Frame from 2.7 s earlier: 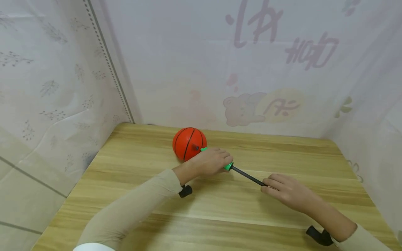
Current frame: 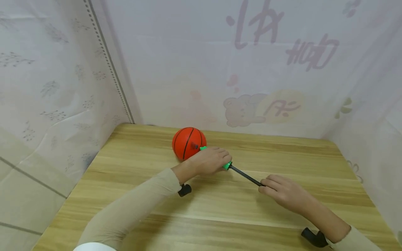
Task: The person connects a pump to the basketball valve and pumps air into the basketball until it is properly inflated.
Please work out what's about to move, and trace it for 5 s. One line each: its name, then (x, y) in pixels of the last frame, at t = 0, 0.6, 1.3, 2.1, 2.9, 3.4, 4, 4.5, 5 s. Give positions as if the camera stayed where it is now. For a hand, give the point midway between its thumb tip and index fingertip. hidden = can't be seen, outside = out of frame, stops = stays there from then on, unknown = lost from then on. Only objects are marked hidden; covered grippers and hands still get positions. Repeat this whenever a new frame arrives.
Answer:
right hand: (257, 192) (237, 177) (256, 190) (235, 174) (255, 188) (233, 175) (260, 190) (244, 179) (241, 178)

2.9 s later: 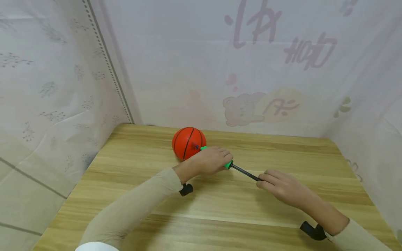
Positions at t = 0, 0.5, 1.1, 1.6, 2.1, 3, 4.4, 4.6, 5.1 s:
left hand: (222, 168) (225, 167) (222, 167) (224, 167) (226, 168) (225, 167) (228, 168) (228, 167) (222, 156)
right hand: (255, 187) (233, 174) (259, 188) (243, 178) (240, 177) (241, 178) (243, 176) (237, 173) (240, 172)

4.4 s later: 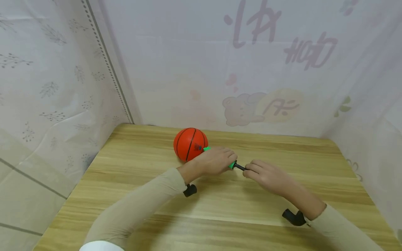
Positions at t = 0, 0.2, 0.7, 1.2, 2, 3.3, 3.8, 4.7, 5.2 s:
small orange basketball: (191, 145) (191, 145) (192, 144) (199, 148) (202, 150) stops
green hand pump with black plunger: (225, 160) (225, 159) (229, 160) (234, 157) (234, 160) (241, 158) (243, 159) (245, 160) (247, 160)
left hand: (228, 168) (228, 167) (222, 156) (204, 152) (209, 152) (209, 153) stops
right hand: (243, 176) (236, 173) (240, 172) (250, 169) (247, 165) (216, 158) (219, 160) (222, 160) (223, 161)

